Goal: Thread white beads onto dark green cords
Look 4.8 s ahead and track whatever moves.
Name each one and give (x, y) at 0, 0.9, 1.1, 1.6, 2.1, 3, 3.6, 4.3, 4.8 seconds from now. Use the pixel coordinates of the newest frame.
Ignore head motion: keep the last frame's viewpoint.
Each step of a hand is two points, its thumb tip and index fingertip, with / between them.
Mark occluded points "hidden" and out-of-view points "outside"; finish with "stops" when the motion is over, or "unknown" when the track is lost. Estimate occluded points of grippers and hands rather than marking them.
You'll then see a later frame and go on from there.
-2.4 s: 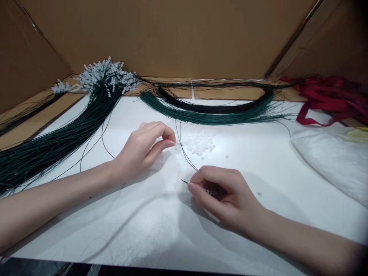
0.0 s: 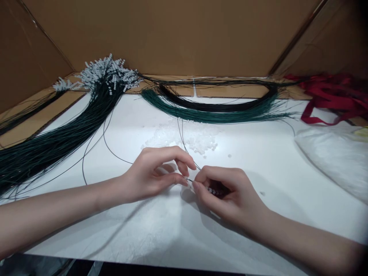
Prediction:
left hand: (187, 181)/(193, 170) (188, 184)/(192, 174) (189, 186)/(193, 177) (190, 184)/(192, 183) (189, 184)/(190, 178) (190, 187)/(190, 179) (188, 180)/(192, 181) (192, 183)/(198, 182) (189, 179)/(198, 179)

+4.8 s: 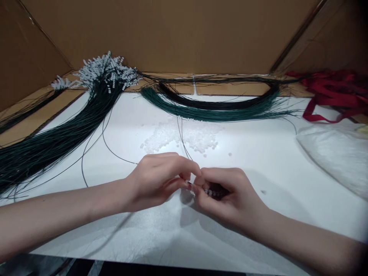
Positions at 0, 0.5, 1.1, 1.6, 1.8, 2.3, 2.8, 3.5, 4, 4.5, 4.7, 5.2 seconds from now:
dark green cord strands with threaded beads: (193, 161) (192, 160) (192, 160) (191, 158) (191, 158) (191, 158) (191, 159) (192, 159) (192, 159) (193, 161) (189, 155) (187, 150)
left hand: (189, 178)/(198, 178) (189, 180)/(197, 176) (191, 184)/(198, 178) (192, 184)/(196, 176) (192, 183)/(196, 177) (193, 183)/(197, 177) (193, 182)/(197, 176) (194, 182)/(199, 175) (194, 181)/(198, 174) (192, 182)/(201, 176) (192, 183)/(199, 171) (184, 178)/(197, 166)
right hand: (198, 192)/(208, 203) (199, 191)/(207, 202) (199, 191)/(209, 200) (198, 190)/(205, 200) (199, 189)/(205, 200) (200, 190)/(205, 200) (199, 190)/(205, 200) (197, 184)/(206, 195) (197, 183)/(202, 193) (198, 183)/(204, 193) (197, 181)/(203, 192) (198, 181)/(200, 192)

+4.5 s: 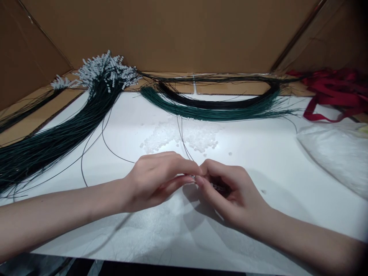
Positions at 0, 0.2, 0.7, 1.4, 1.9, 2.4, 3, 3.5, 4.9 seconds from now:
dark green cord strands with threaded beads: (193, 160) (189, 155) (186, 149) (193, 162) (193, 160) (190, 156) (188, 152) (195, 163) (195, 165)
left hand: (192, 181)/(201, 175) (192, 183)/(199, 171) (183, 177)/(196, 166) (182, 186)/(198, 187) (183, 186)/(199, 181) (187, 186)/(198, 181) (183, 183)/(195, 173) (181, 179)/(190, 165) (183, 182)/(194, 166)
right hand: (198, 182)/(204, 193) (197, 181)/(202, 191) (198, 181)/(200, 191) (195, 188)/(198, 191) (195, 189)/(201, 193) (195, 191)/(208, 195) (201, 196)/(201, 192) (201, 198)/(195, 188) (195, 188)/(197, 195)

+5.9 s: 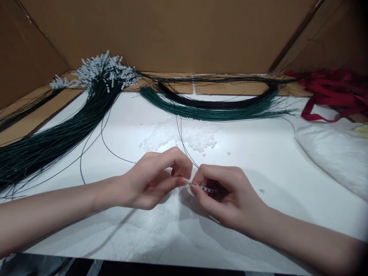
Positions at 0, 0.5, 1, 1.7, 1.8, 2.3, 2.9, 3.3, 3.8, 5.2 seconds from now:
small white bead: hidden hidden (178, 147) (186, 173) (184, 173) (184, 172) hidden hidden hidden (189, 167)
left hand: (183, 184)/(183, 181) (176, 149)/(180, 147) (176, 145)/(176, 148) (182, 178)/(188, 168) (182, 178)/(187, 166) (182, 179)/(186, 164) (180, 174)/(191, 167) (183, 169)/(192, 167) (192, 167)/(193, 170) (189, 165)/(189, 163)
right hand: (195, 191)/(204, 200) (195, 188)/(203, 200) (196, 187)/(202, 199) (197, 182)/(198, 190) (197, 182)/(199, 192) (197, 182)/(200, 193) (196, 179)/(200, 191) (207, 155)/(211, 170) (206, 157)/(210, 172) (200, 173)/(207, 186)

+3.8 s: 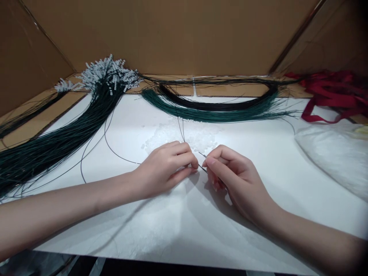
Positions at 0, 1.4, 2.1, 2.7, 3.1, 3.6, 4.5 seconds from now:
dark green cord strands with threaded beads: (201, 166) (196, 160) stops
left hand: (193, 167)/(194, 170) (190, 165)/(190, 164) (190, 167)/(192, 167) (192, 168)/(194, 168) (192, 168)/(193, 168) (193, 171)/(194, 171) (192, 169)/(194, 172)
right hand: (206, 157)/(210, 173) (201, 173)/(208, 186) (200, 174)/(207, 187) (200, 174)/(207, 187) (200, 177)/(204, 189) stops

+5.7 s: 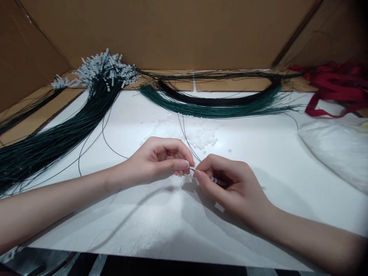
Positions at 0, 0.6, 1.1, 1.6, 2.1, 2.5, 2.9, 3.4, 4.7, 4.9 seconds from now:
left hand: (192, 165)/(193, 167) (190, 167)/(193, 167) (191, 170)/(194, 167) (191, 172)/(195, 168) (190, 174)/(195, 168) (191, 173)/(194, 166) (190, 175)/(194, 167) (189, 176)/(200, 173) (191, 175)/(198, 169) (191, 175)/(198, 168)

